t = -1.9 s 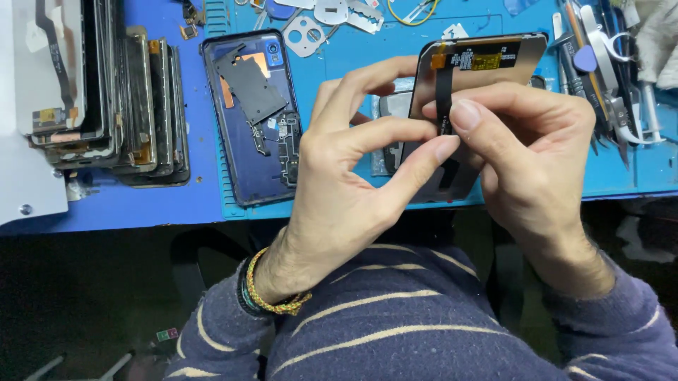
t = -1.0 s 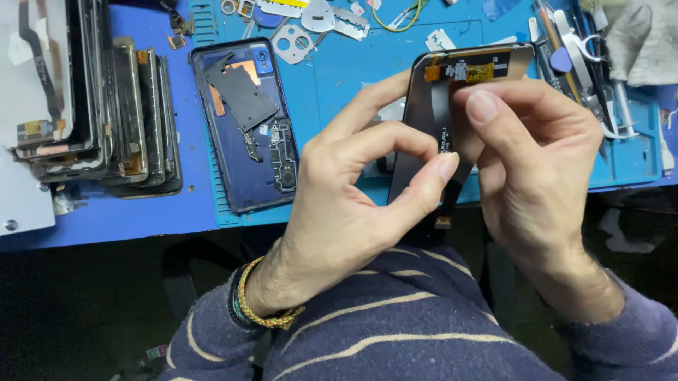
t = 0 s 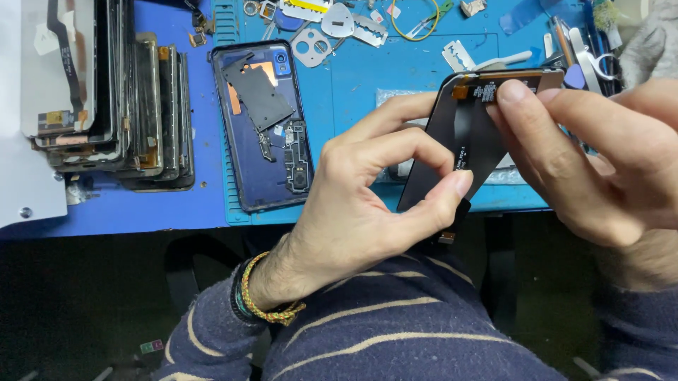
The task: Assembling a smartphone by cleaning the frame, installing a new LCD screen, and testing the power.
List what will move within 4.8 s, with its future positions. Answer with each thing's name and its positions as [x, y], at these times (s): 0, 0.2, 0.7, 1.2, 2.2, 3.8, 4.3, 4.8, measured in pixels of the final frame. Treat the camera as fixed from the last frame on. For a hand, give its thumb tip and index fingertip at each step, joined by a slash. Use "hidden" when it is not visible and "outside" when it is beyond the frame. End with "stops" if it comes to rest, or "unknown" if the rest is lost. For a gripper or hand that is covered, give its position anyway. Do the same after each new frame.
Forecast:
LCD screen with flex cable: [477, 143] [474, 141] [479, 141] [480, 135] [469, 148] [469, 127] [466, 127] [461, 130]
left hand: [461, 186]/[444, 184] [462, 186]/[444, 182] [463, 192]/[442, 186] [422, 132]/[426, 56] [507, 84]/[494, 54] unknown
right hand: [531, 119]/[503, 96] [524, 117]/[499, 104] [530, 115]/[510, 95] [535, 106]/[510, 85] [517, 134]/[514, 113] [467, 138]/[511, 114] [461, 140]/[507, 117] [515, 128]/[530, 79]

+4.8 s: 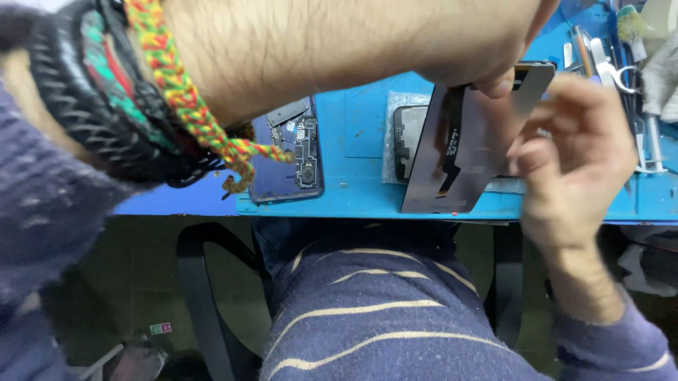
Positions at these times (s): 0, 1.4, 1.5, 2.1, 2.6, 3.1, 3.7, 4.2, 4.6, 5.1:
LCD screen with flex cable: [474, 138] [461, 135] [463, 135] [462, 136] [457, 134] [457, 136] [467, 113] [452, 167] [450, 162] [551, 208]
left hand: [499, 87]/[508, 44] [444, 90]/[447, 69] [436, 108]/[449, 74] [467, 63]/[468, 66] [464, 65]/[466, 51] [436, 69]/[446, 55] [429, 134]/outside [444, 91]/[456, 48] [439, 99]/[463, 25] [407, 163]/[436, 148]
right hand: [527, 135]/[545, 88] [490, 87]/[510, 78] [500, 88]/[517, 81] [508, 66]/[507, 74] [507, 65]/[498, 67] [497, 59]/[494, 67] [536, 14]/[520, 18] [495, 71]/[479, 66] [511, 68]/[499, 61] outside/[524, 157]

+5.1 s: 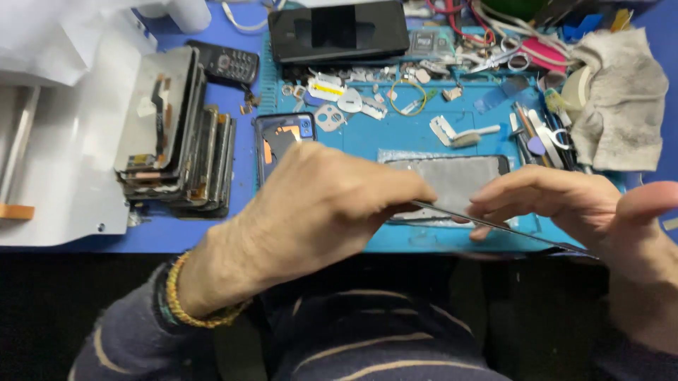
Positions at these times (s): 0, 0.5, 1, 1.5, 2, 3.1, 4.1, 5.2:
LCD screen with flex cable: [498, 228] [516, 228] [641, 210] [626, 178] [636, 167] [614, 153] [568, 157] [530, 155]
phone frame with battery and circuit board: [450, 186] [453, 185] [455, 184] [456, 186] [479, 189] [390, 133] [393, 128] [410, 134]
left hand: [396, 204]/[415, 191] [404, 187]/[413, 128] [413, 231]/[408, 131] [417, 232]/[409, 122] [467, 239]/[438, 124] [408, 188]/[384, 77] [406, 187]/[394, 96] [432, 198]/[402, 98]

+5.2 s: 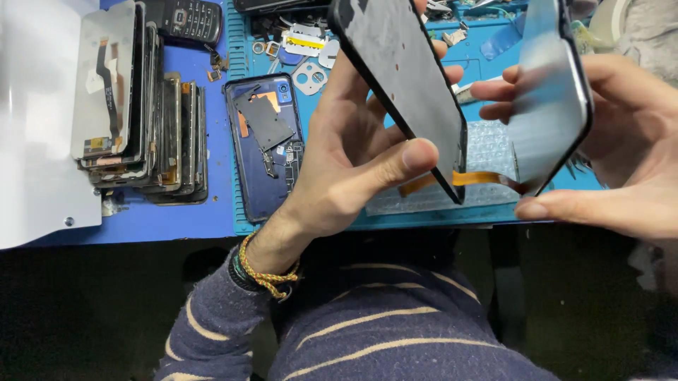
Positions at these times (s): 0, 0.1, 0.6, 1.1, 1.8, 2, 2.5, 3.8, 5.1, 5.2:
LCD screen with flex cable: hidden hidden [494, 90] [458, 88] [428, 71] [424, 65] [420, 78] [428, 59] hidden hidden
phone frame with battery and circuit board: [403, 85] [409, 90] [423, 82] [426, 86] [416, 79] [416, 71] [414, 81] [421, 64] hidden hidden
left hand: [429, 159]/[391, 40] [435, 168]/[399, 46] [449, 135]/[405, 35] [446, 134]/[413, 43] [444, 144]/[418, 47] [442, 145]/[416, 52] [437, 146]/[410, 27] [473, 141]/[391, 14] [367, 122]/[397, 99] [364, 134]/[397, 107]
right hand: [513, 203]/[515, 73] [510, 200]/[516, 69] [490, 170]/[482, 65] [465, 165]/[454, 66] [459, 176]/[442, 72] [452, 179]/[432, 74] [444, 179]/[432, 69] [462, 146]/[460, 91] [573, 75]/[532, 36] [573, 76]/[529, 42]

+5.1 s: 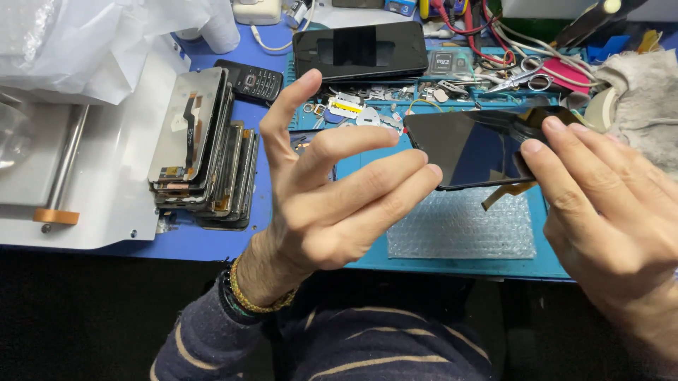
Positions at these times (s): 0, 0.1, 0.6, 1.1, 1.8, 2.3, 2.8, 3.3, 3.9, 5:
LCD screen with flex cable: [487, 148] [487, 151] [496, 157] [535, 124] [465, 182] [512, 174] [511, 218] [452, 233] [435, 233] [435, 233]
phone frame with battery and circuit board: [487, 155] [487, 157] [495, 164] [535, 125] [465, 180] [512, 172] [511, 216] [453, 234] [436, 233] [436, 233]
left hand: [413, 186]/[437, 173] [409, 194]/[437, 179] [427, 203]/[456, 193] [445, 181]/[391, 71] [409, 117]/[410, 140] [393, 173]/[385, 171] [458, 302]/[467, 276] [422, 308]/[430, 295] [393, 289]/[411, 274] [406, 262]/[400, 228]
right hand: [566, 167]/[533, 139] [567, 169]/[531, 142] [563, 164]/[541, 146] [562, 168]/[574, 138] [508, 213]/[488, 183] [574, 196]/[555, 169] [558, 218]/[537, 203] [495, 229]/[479, 217] [505, 207]/[501, 202] [443, 246]/[426, 234]

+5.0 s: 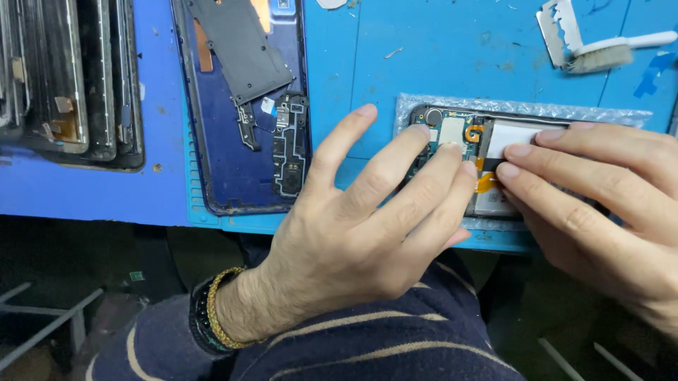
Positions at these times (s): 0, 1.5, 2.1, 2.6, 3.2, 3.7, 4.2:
left hand: [457, 230]/[467, 171] [467, 242]/[457, 171] [466, 235]/[457, 164] [460, 228]/[447, 171] [443, 227]/[458, 157] [440, 224]/[457, 160] [467, 235]/[495, 159]
right hand: [518, 186]/[501, 170] [513, 180]/[486, 170] [513, 181]/[488, 170] [504, 180]/[489, 166] [501, 181]/[485, 167] [512, 179]/[497, 161] outside

